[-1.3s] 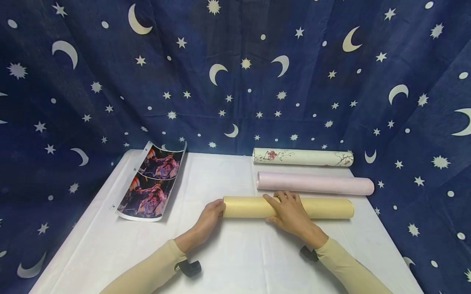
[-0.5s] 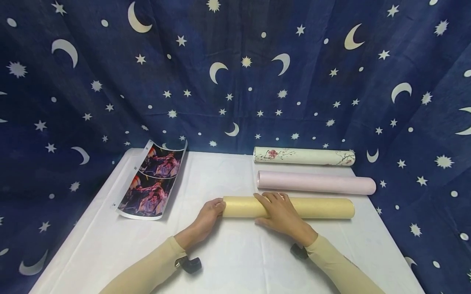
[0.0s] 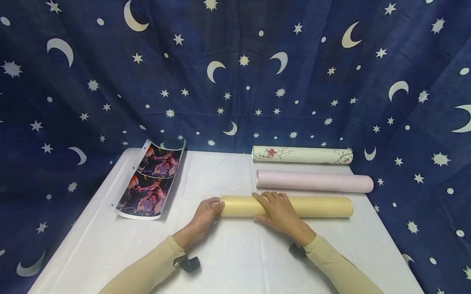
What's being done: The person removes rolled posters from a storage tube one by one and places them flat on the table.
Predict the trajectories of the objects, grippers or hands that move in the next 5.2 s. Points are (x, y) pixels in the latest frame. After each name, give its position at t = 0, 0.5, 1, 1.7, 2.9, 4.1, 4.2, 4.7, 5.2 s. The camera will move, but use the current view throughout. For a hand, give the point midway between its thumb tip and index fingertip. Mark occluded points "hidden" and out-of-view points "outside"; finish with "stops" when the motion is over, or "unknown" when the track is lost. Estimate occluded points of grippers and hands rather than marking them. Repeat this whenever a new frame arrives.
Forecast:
yellow poster tube: (287, 206) (287, 207) (290, 204) (299, 200) (312, 196) (318, 195) (319, 195) (321, 196) (327, 201)
purple team photo poster: hidden (216, 206) (215, 202) (217, 195) (216, 189) (212, 183) (211, 183) (208, 183) (203, 177)
left hand: (225, 203) (218, 204) (213, 201) (209, 193) (193, 185) (176, 177) (174, 177) (164, 177) (151, 175)
right hand: (255, 207) (256, 207) (262, 204) (271, 199) (284, 194) (291, 192) (291, 192) (294, 193) (300, 195)

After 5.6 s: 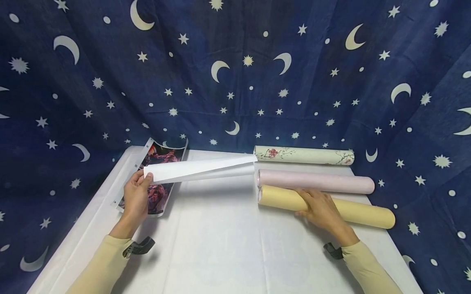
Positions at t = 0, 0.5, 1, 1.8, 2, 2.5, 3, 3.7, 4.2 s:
yellow poster tube: (327, 207) (323, 202) (319, 191) (315, 180) stops
pink poster tube: (316, 181) (316, 181) (314, 174) (312, 166) stops
purple team photo poster: (202, 171) (202, 172) (202, 171) (203, 175) (209, 177) (231, 183) (236, 180) (245, 189) (247, 195)
left hand: (150, 171) (151, 172) (151, 173) (152, 174) (158, 174) (188, 169) (204, 167) (210, 173) (206, 168)
right hand: (298, 202) (296, 200) (294, 190) (293, 178) (294, 171) (278, 179) (264, 190) (275, 187) (277, 185)

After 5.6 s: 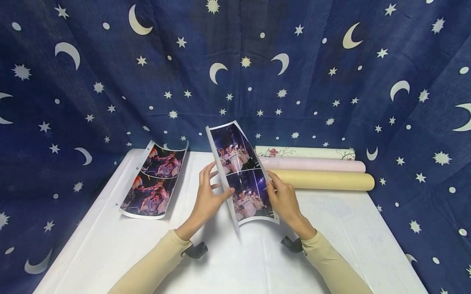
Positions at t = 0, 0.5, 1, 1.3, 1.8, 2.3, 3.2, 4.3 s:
purple team photo poster: (242, 173) (241, 173) (241, 177) (241, 180) (239, 184) (238, 187) (223, 180) (212, 174)
left hand: (226, 175) (217, 176) (213, 179) (213, 180) (210, 184) (209, 185) (196, 177) (190, 168)
right hand: (268, 177) (270, 177) (271, 179) (270, 180) (272, 184) (270, 186) (254, 181) (240, 175)

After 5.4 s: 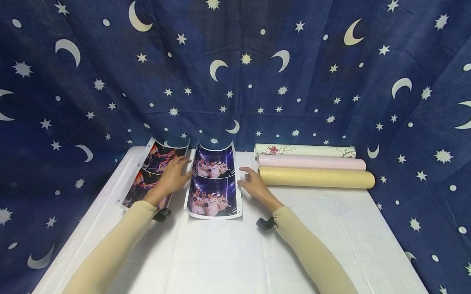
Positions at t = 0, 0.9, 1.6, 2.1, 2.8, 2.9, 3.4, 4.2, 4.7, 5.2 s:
white floral poster tube: (305, 151) (305, 151) (305, 151) (305, 151) (305, 151) (305, 151) (305, 151) (304, 151) (308, 146) (314, 144)
left hand: (191, 166) (210, 171) (238, 161) (248, 144) (251, 143) (251, 143) (255, 145) (260, 144) (267, 135) (279, 128)
right hand: (240, 175) (252, 176) (277, 165) (290, 152) (292, 145) (292, 145) (290, 145) (289, 146) (296, 143) (310, 142)

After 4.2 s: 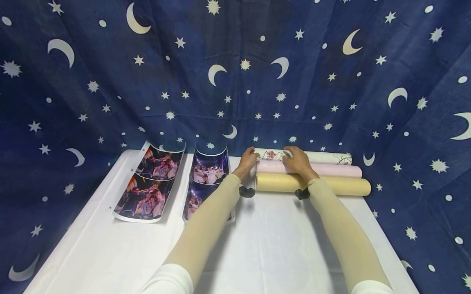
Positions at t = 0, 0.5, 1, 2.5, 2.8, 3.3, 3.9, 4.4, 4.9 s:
white floral poster tube: (302, 157) (306, 153) (313, 150) (313, 147) (311, 154) (306, 168) (300, 187) (292, 199) (288, 205)
left hand: (258, 150) (265, 141) (277, 134) (267, 138) (258, 146) (243, 163) (234, 184) (227, 195) (225, 198)
right hand: (286, 152) (294, 149) (308, 148) (306, 145) (302, 152) (292, 166) (286, 186) (278, 198) (274, 204)

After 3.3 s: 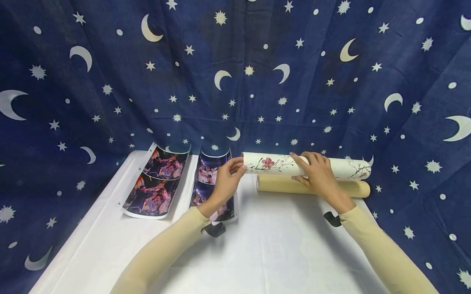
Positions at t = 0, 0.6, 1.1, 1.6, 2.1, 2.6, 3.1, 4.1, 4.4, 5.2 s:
white floral poster tube: (306, 166) (301, 184) (293, 196) (289, 202) (287, 203) (288, 202) (289, 200) (288, 199) (289, 196) (292, 192)
left hand: (246, 162) (238, 182) (231, 193) (229, 196) (230, 194) (232, 194) (233, 190) (224, 187) (221, 184) (209, 179)
right hand: (293, 166) (287, 185) (279, 197) (276, 202) (274, 204) (270, 200) (263, 196) (266, 195) (266, 193) (267, 190)

